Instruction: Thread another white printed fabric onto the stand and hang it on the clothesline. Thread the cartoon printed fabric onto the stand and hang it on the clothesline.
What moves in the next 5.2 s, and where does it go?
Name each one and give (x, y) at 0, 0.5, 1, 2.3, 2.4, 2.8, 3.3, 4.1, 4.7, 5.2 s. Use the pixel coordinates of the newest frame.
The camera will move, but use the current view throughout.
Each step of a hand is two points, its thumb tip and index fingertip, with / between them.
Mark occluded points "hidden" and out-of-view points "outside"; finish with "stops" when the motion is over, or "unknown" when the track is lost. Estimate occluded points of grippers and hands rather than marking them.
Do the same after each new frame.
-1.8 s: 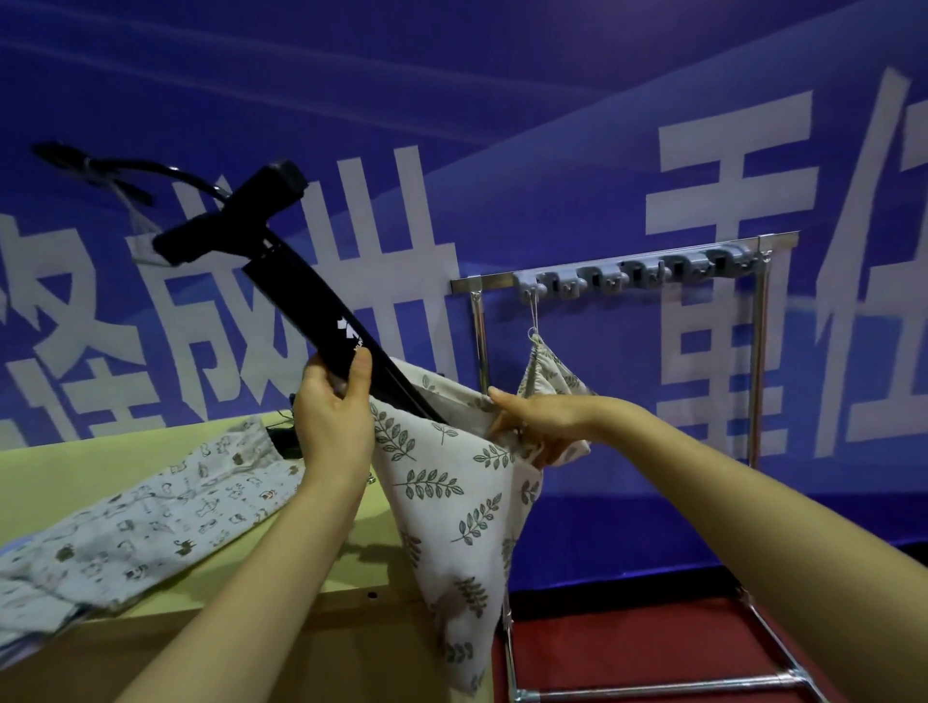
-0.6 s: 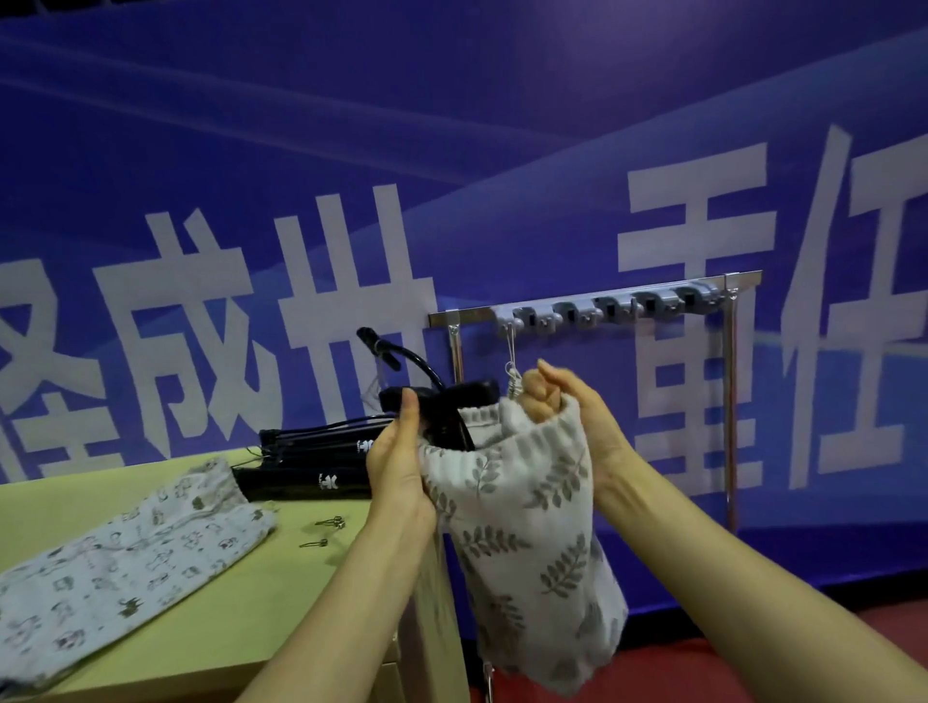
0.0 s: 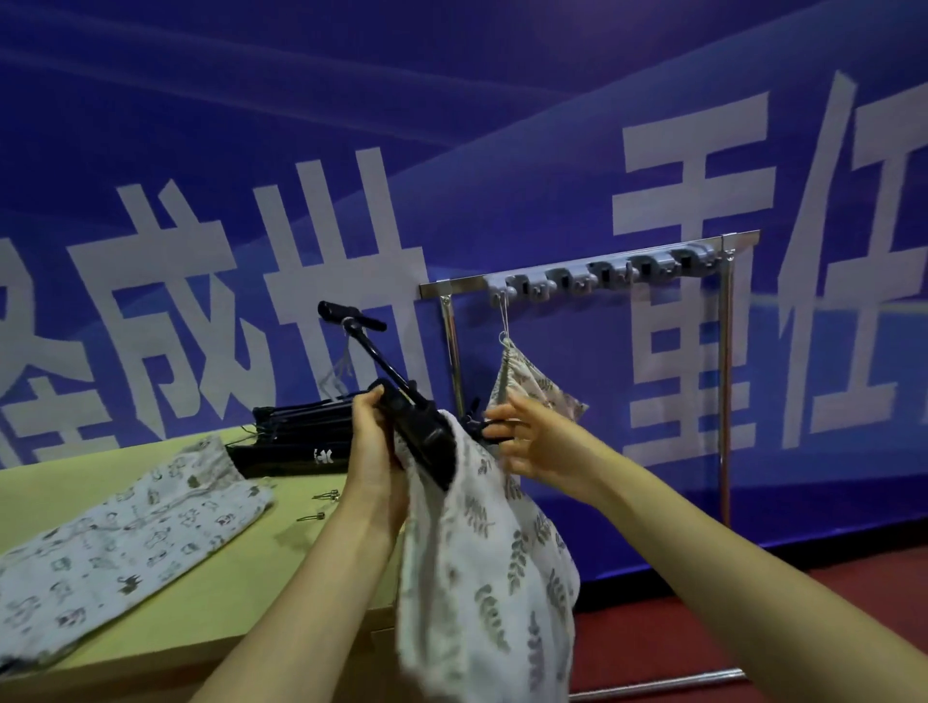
white leaf-print drawstring bag: (486, 565) (469, 582) (473, 569) (543, 531) (565, 524) (616, 473) (598, 429) (554, 409) stops
black T-handled pump stand: (429, 442) (436, 434) (443, 427) (536, 449) (543, 440) (567, 426) (562, 390) (533, 399) stops
white cartoon-print drawstring bag: (128, 548) (128, 548) (128, 548) (128, 548) (128, 548) (128, 548) (128, 548) (128, 548) (128, 548) outside
right hand: (498, 391)/(481, 420) (447, 430)/(444, 415) (486, 396)/(479, 417) (571, 357)/(565, 352) (567, 345)/(560, 339) (606, 305)/(599, 298) (556, 288)/(550, 285) (546, 306)/(547, 302) (397, 363)/(403, 368) (213, 495)/(226, 500)

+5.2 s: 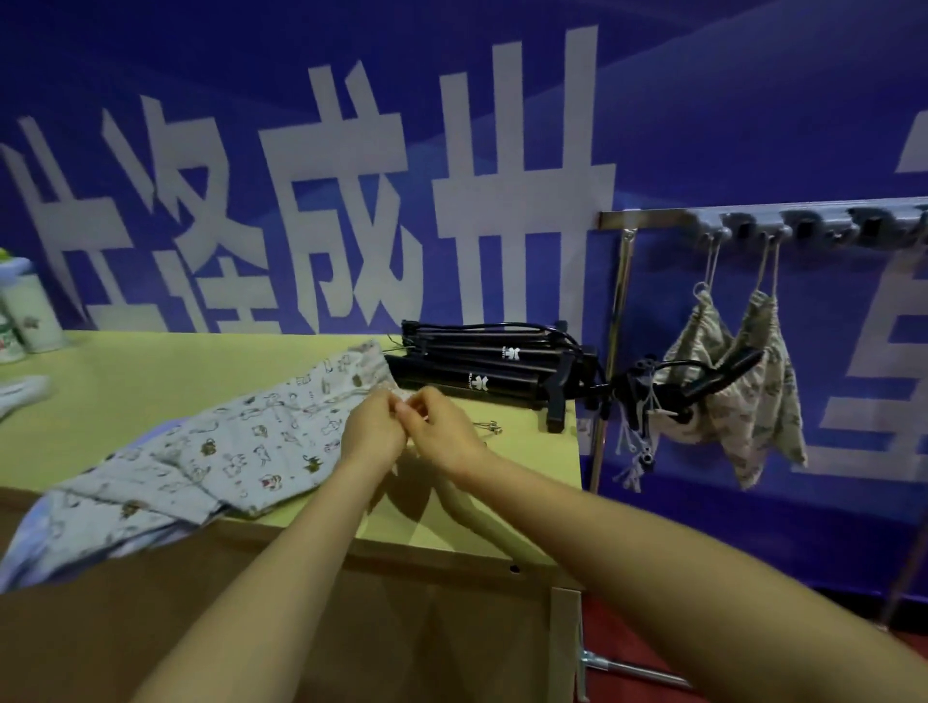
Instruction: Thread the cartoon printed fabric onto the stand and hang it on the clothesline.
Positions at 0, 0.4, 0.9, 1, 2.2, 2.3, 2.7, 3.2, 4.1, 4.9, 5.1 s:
white cartoon-print drawstring bag: (239, 452) (264, 436) (246, 436) (245, 430) outside (859, 573) (711, 581) (614, 550) (640, 551) (668, 547) (634, 516)
small metal key: (470, 441) (470, 441) hidden hidden hidden hidden hidden (485, 432) (548, 423) hidden hidden
left hand: (394, 406)/(405, 411) (403, 424)/(408, 425) (345, 374)/(359, 385) (349, 374)/(367, 380) (640, 321)/(643, 336) (605, 350)/(616, 358) (557, 440)/(558, 464) (501, 450)/(501, 484) (524, 420)/(550, 440) (511, 410)/(530, 428) (488, 407)/(504, 430)
right hand: (396, 400)/(402, 408) (413, 410)/(408, 423) (433, 389)/(411, 403) (445, 366)/(402, 388) (738, 331)/(744, 339) (768, 361)/(789, 371) (661, 370)/(685, 384) (489, 430)/(489, 425) (561, 427)/(561, 432) (603, 358)/(604, 370) (517, 365)/(520, 353)

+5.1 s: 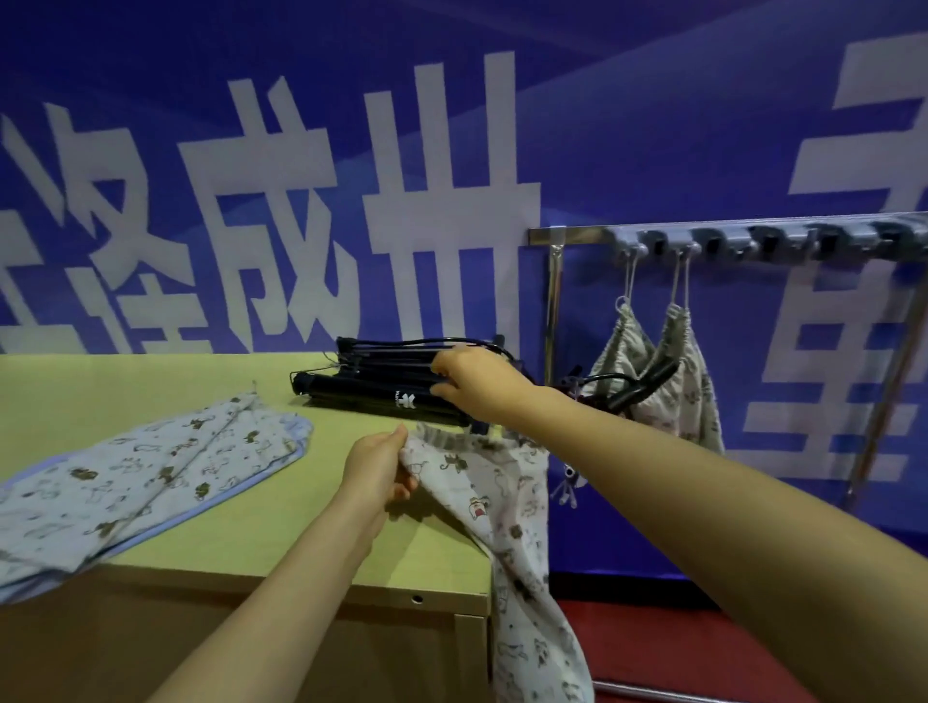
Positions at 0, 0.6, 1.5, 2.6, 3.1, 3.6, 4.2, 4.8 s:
white cartoon-print drawstring bag: (515, 539) (494, 535) (556, 545) (557, 564) (584, 540) (670, 579) (600, 514) (610, 530)
black T-handled pump stand: (394, 397) (390, 395) (501, 364) (670, 330) (664, 327) (562, 382) (552, 365) (559, 383)
left hand: (404, 428)/(418, 451) (395, 439)/(403, 440) (434, 333)/(445, 362) (467, 428)/(467, 390) (532, 424)/(552, 371) (552, 326)/(548, 355) (528, 340)/(523, 387) (537, 362)/(533, 405)
right hand: (432, 384)/(437, 371) (441, 407)/(439, 385) (578, 376)/(579, 333) (620, 328)/(623, 325) (579, 370)/(594, 356) (541, 427)/(555, 426) (637, 432)/(636, 452) (645, 385)/(639, 399)

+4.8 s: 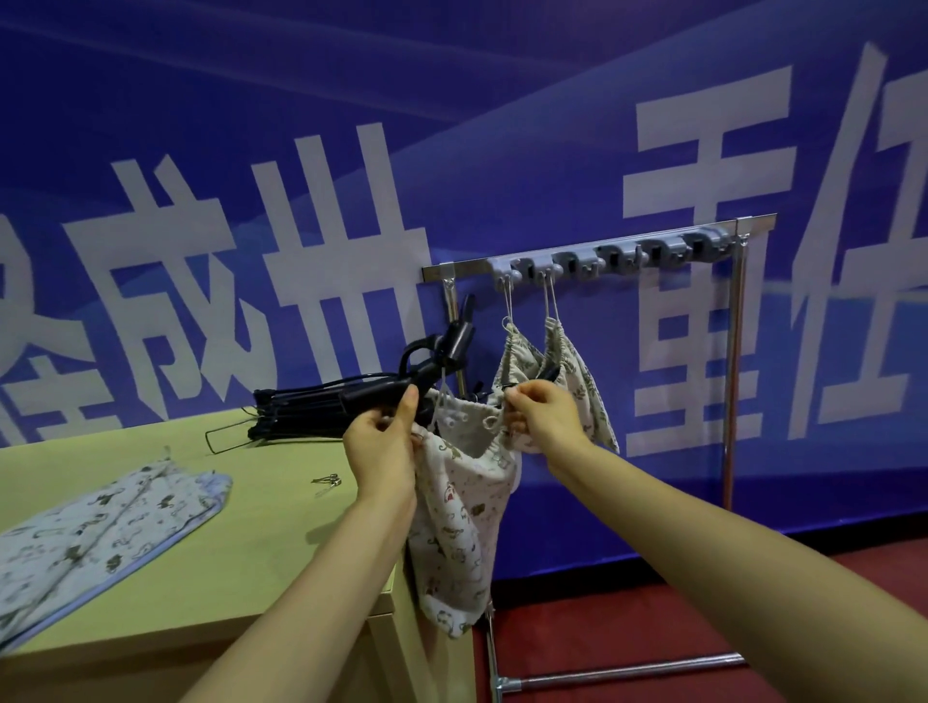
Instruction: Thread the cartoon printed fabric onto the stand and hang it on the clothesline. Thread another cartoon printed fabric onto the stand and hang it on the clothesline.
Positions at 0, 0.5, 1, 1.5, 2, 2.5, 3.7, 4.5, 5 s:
white cartoon-print drawstring bag: (461, 507) (491, 516) (579, 499) (625, 411) (607, 388) (591, 398) (579, 407) stops
black T-handled pump stand: (413, 399) (427, 428) (536, 398) (575, 351) (569, 367) (563, 382) (582, 401) stops
white cartoon-print drawstring bag: (94, 539) (94, 539) (94, 539) hidden hidden hidden outside outside outside
left hand: (409, 385)/(411, 421) (403, 415)/(418, 445) (507, 405)/(518, 416) (557, 348)/(573, 367) unknown
right hand: (511, 390)/(505, 402) (567, 352)/(555, 365) (605, 328)/(599, 319) (602, 279)/(597, 272) (595, 254)/(587, 249) (592, 295)/(596, 293) (226, 501)/(234, 518) (245, 473)/(239, 495) (205, 460)/(205, 488)

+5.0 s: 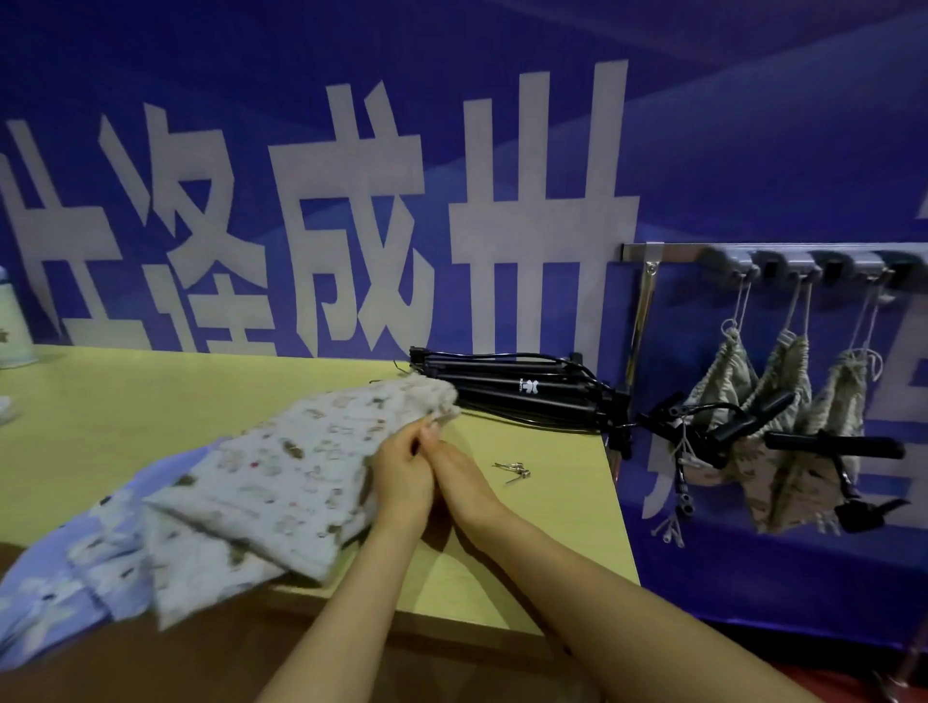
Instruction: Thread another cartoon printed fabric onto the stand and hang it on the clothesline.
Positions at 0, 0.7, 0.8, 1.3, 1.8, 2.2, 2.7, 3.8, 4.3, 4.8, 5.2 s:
white cartoon-print drawstring bag: (290, 486) (364, 472) (373, 467) (494, 419) (880, 544) outside (675, 607) (654, 600) (689, 603) (735, 620) (675, 579)
left hand: (430, 424)/(442, 415) (385, 488)/(366, 512) (389, 465)/(392, 470) (437, 182)/(492, 238) (766, 270)/(794, 292) (715, 329)/(743, 346) (523, 468)/(510, 525) (534, 495)/(522, 513) (566, 452)/(580, 467) (595, 450)/(596, 473) (532, 451)/(528, 473)
right hand: (418, 420)/(397, 446) (463, 426)/(450, 406) (464, 424)/(450, 406) (523, 222)/(446, 255) (802, 297)/(757, 307) outside (658, 426)/(664, 445) (527, 473)/(526, 469) (649, 495)/(653, 501) (699, 524)/(696, 516) (593, 400)/(595, 399)

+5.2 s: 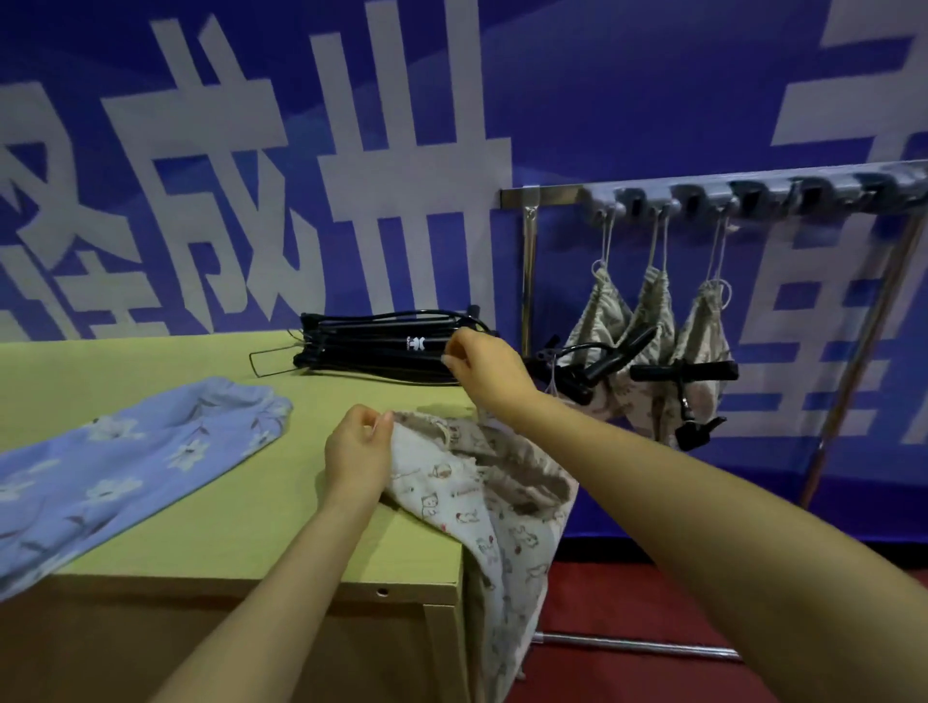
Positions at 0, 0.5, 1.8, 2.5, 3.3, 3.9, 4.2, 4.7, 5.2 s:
white cartoon-print drawstring bag: (490, 515) (475, 510) (480, 474) (498, 500) (514, 472) (537, 464) (540, 467) (552, 474) (594, 470)
black T-handled pump stand: (392, 361) (379, 362) (437, 347) (497, 313) (840, 175) outside (805, 322) (855, 440) (702, 418)
left hand: (385, 410)/(382, 431) (371, 406)/(370, 427) (340, 318)/(364, 346) (414, 337)/(421, 356) (471, 379)/(478, 326) (525, 420)/(519, 313) (525, 396)/(530, 303) (531, 382)/(533, 313) (502, 394)/(516, 323)
right hand: (445, 353)/(452, 352) (413, 379)/(426, 351) (490, 365)/(485, 325) (483, 298)/(471, 301) (559, 243)/(570, 243) (585, 274)/(593, 268) (526, 360)/(527, 345) (598, 439)/(600, 420) (602, 370)/(613, 324)

